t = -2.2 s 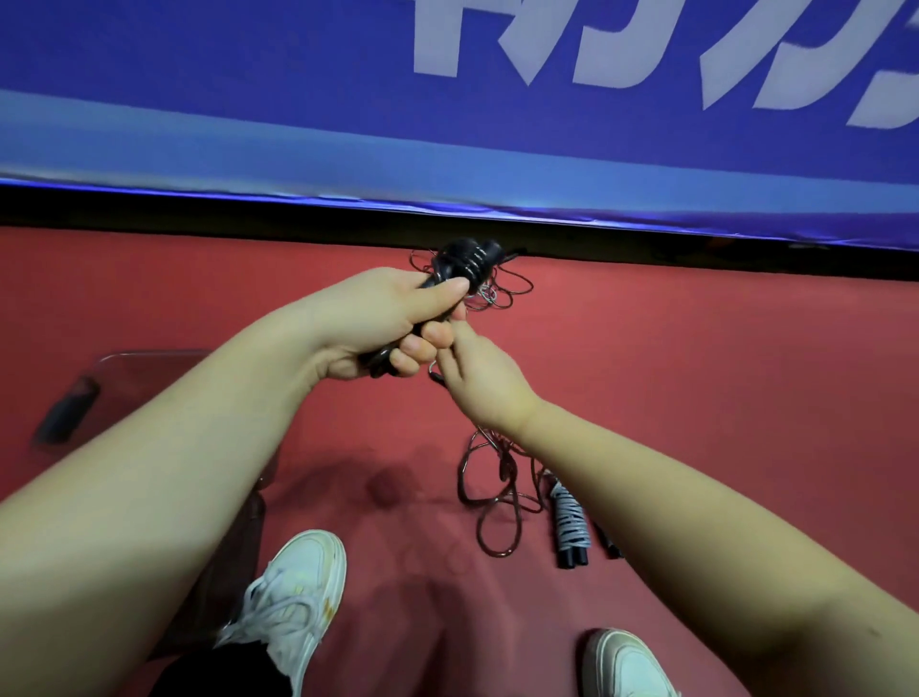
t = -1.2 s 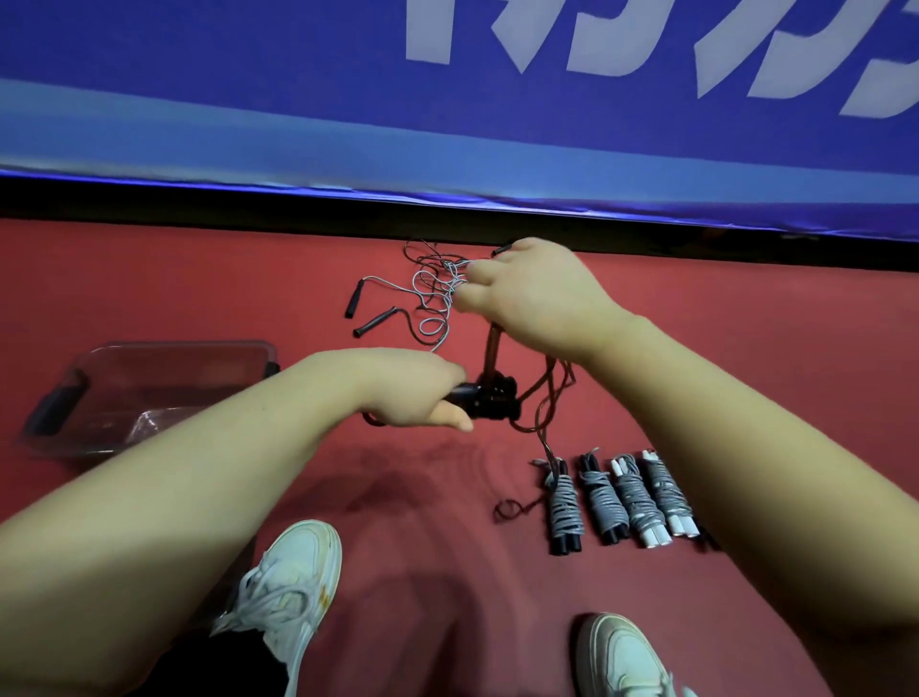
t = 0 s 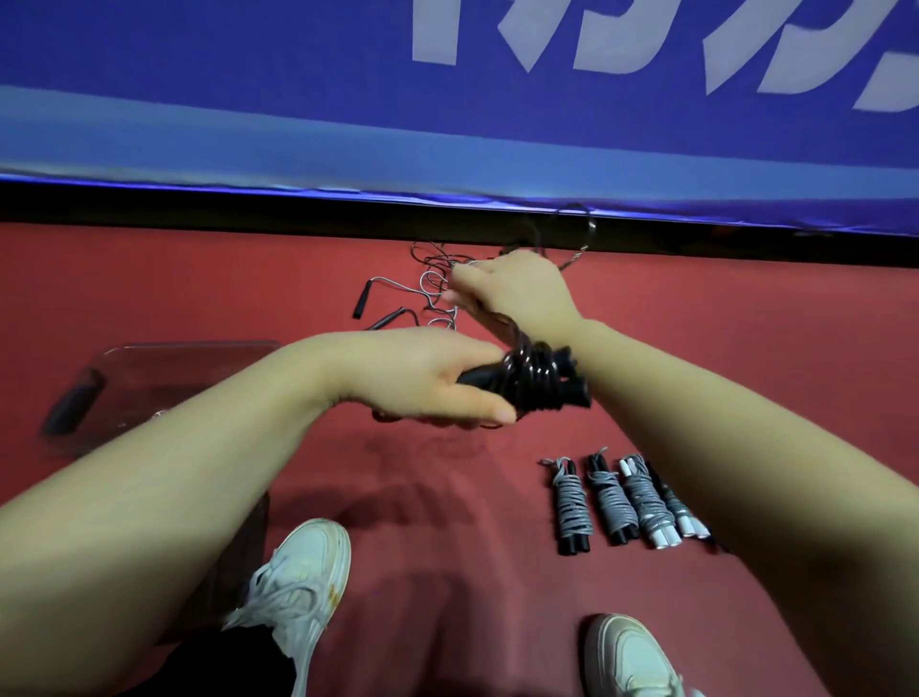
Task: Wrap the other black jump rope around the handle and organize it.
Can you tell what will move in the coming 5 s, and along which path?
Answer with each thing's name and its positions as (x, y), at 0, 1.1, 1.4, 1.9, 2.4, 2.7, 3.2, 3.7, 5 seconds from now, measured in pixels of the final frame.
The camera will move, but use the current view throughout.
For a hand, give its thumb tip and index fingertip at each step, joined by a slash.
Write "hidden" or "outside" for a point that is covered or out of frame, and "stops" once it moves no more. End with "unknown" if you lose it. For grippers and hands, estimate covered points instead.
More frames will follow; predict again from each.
black jump rope: (520, 378) (459, 250) (480, 213) (453, 209) (455, 216) (400, 254) (437, 307) (507, 331) (495, 315)
left hand: (510, 414)/(491, 405) (473, 274)/(452, 289) (501, 237)/(479, 255) (474, 230)/(456, 246) (472, 241)/(451, 257) (424, 294)/(409, 292) (443, 345)/(420, 335) (496, 384)/(457, 360) (472, 352)/(453, 336)
right hand: (448, 285)/(484, 294) (510, 420)/(483, 373) (446, 403)/(440, 420) (517, 454)/(507, 420) (470, 312)/(460, 361) (475, 325)/(486, 332) (482, 308)/(493, 299) (497, 277)/(523, 290) (499, 249)/(494, 268)

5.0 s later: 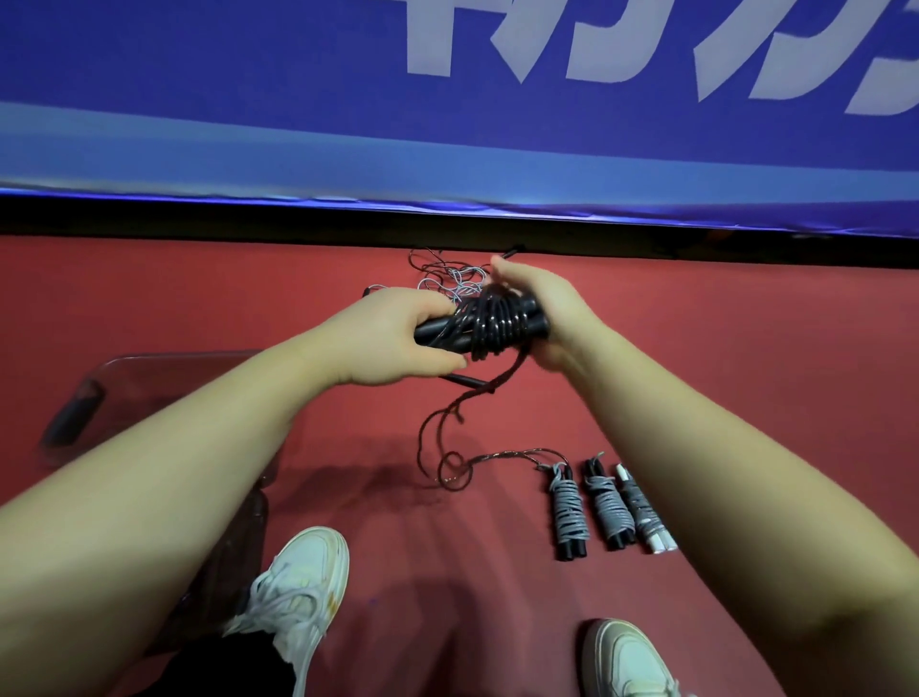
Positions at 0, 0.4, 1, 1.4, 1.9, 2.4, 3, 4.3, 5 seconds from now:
black jump rope: (485, 325) (466, 272) (422, 339) (509, 364) (480, 264) (398, 292) (486, 406) (447, 297) (472, 412)
left hand: (462, 362)/(444, 346) (454, 322)/(433, 306) (398, 362)/(384, 335) (484, 401)/(462, 362) (451, 306)/(448, 288) (379, 318)/(366, 301) (453, 404)/(436, 385) (402, 314)/(400, 302) (433, 392)/(430, 383)
right hand: (489, 260)/(484, 279) (459, 318)/(444, 367) (453, 306)/(474, 292) (475, 276)/(511, 278) (442, 348)/(446, 330) (436, 342)/(444, 333) (460, 348)/(488, 337) (451, 356)/(462, 355) (448, 372)/(463, 340)

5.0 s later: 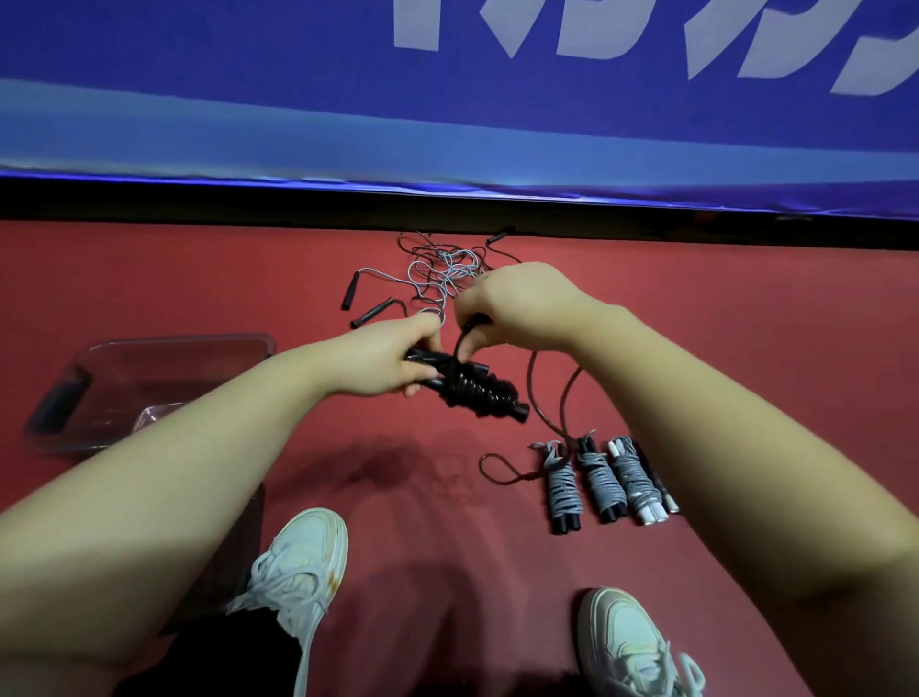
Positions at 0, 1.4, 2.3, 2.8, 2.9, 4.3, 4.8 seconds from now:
black jump rope: (471, 388) (408, 332) (516, 378) (422, 284) (420, 291) (486, 267) (409, 315)
left hand: (432, 369)/(429, 360) (395, 330)/(392, 323) (472, 369)/(454, 346) (388, 302)/(391, 297) (383, 309)/(383, 297) (435, 280)/(421, 264) (397, 320)/(400, 305)
right hand: (447, 348)/(461, 317) (421, 317)/(417, 312) (479, 340)/(491, 350) (399, 368)/(410, 352) (400, 364)/(414, 355) (415, 339)/(413, 332) (412, 336)/(399, 320)

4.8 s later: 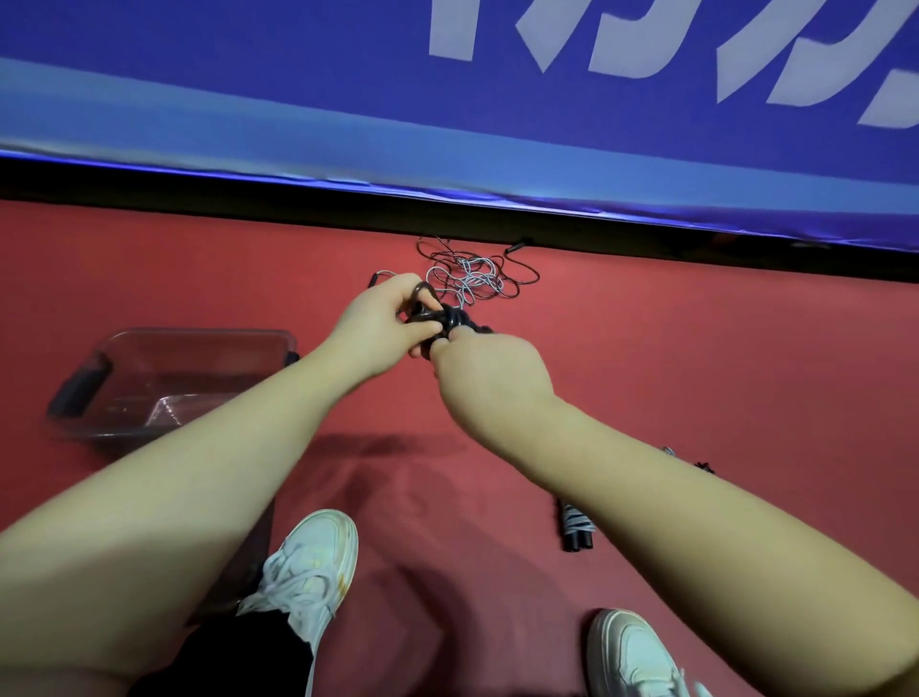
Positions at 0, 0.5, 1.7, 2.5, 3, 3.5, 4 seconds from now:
black jump rope: (445, 322) (464, 356) (429, 286) (476, 387) (448, 325) (462, 269) (454, 276)
left hand: (431, 326)/(437, 311) (430, 308)/(427, 273) (456, 321)/(439, 282) (456, 438)/(478, 401) (470, 362)/(472, 329) (486, 314)/(478, 233) (473, 323)/(482, 268)
right hand: (449, 344)/(434, 326) (461, 312)/(469, 322) (479, 247)/(483, 241) (529, 363)/(539, 354) (474, 296)/(488, 293) (535, 244)/(544, 186) (513, 249)/(507, 272)

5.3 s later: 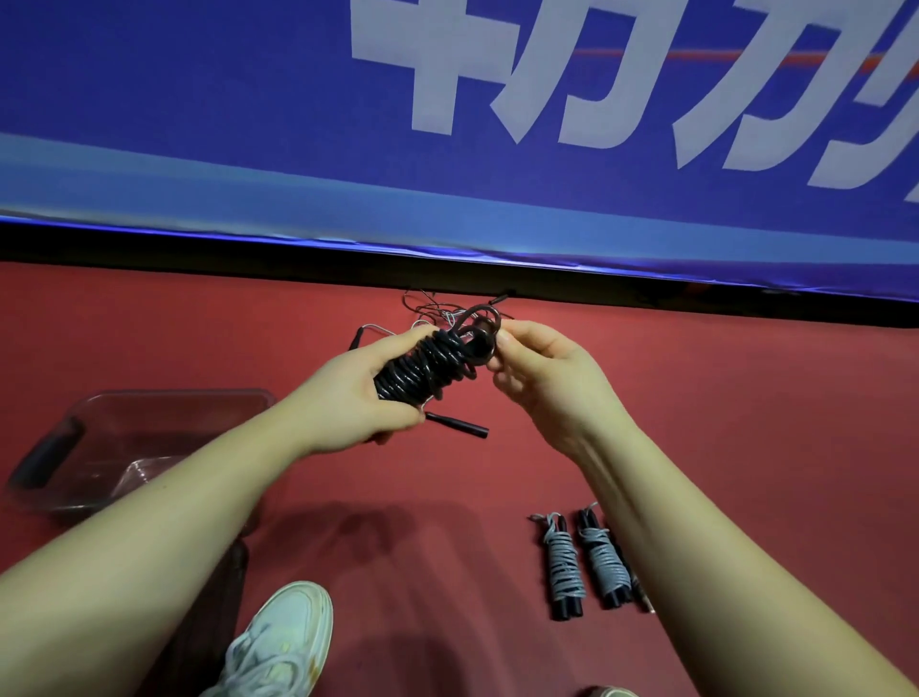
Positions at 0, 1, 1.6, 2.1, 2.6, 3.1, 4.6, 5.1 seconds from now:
black jump rope: (421, 369) (422, 389) (412, 375) (373, 366) (373, 381) (443, 493) (426, 348) (418, 345)
left hand: (423, 418)/(452, 327) (434, 438)/(446, 385) (419, 417)/(425, 380) (376, 390)/(381, 338) (386, 418)/(380, 396) (409, 534)/(441, 507) (459, 375)/(441, 339) (439, 332)/(434, 356)
right hand: (492, 335)/(482, 331) (475, 354)/(470, 336) (507, 329)/(499, 323) (389, 439)/(371, 461) (473, 381)/(457, 398) (478, 479)/(496, 490) (474, 326)/(485, 336) (470, 330)/(490, 334)

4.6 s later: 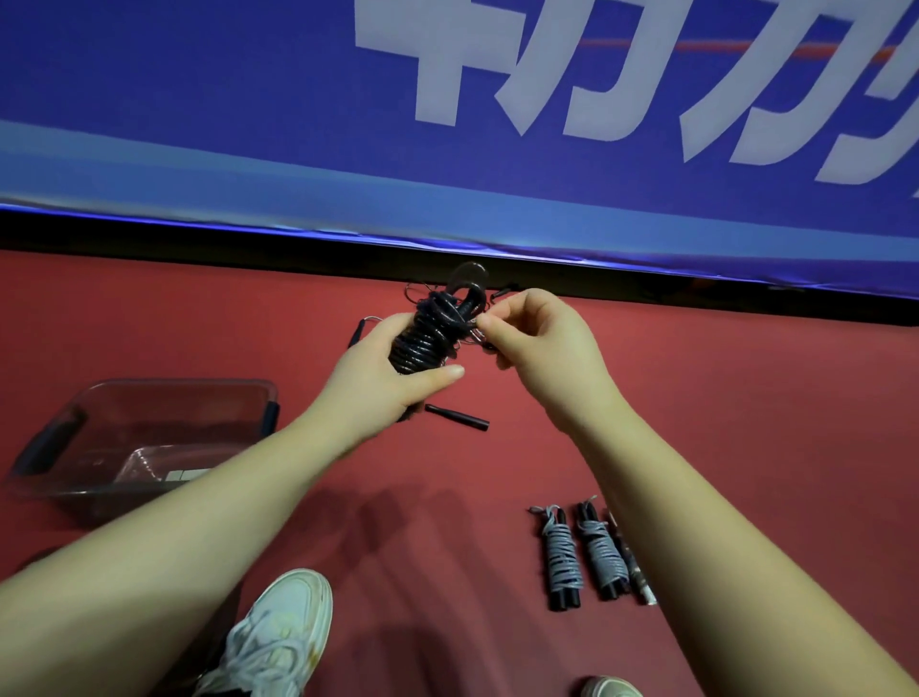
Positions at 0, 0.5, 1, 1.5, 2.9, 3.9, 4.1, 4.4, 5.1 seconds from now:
black jump rope: (427, 338) (419, 335) (418, 343) (429, 359) (420, 342) (409, 355) (420, 363) (431, 372) (427, 423)
left hand: (459, 365)/(442, 329) (440, 321)/(435, 346) (448, 334)/(436, 350) (452, 330)/(443, 365) (436, 348)/(437, 309) (423, 359)/(408, 312) (437, 366)/(421, 326) (444, 373)/(429, 338) (464, 389)/(449, 422)
right hand: (475, 316)/(486, 326) (471, 320)/(491, 324) (509, 261)/(517, 265) (413, 431)/(396, 423) (475, 315)/(467, 314) (457, 388)/(471, 319) (461, 413)/(503, 340) (477, 359)/(477, 285) (483, 362)/(475, 361)

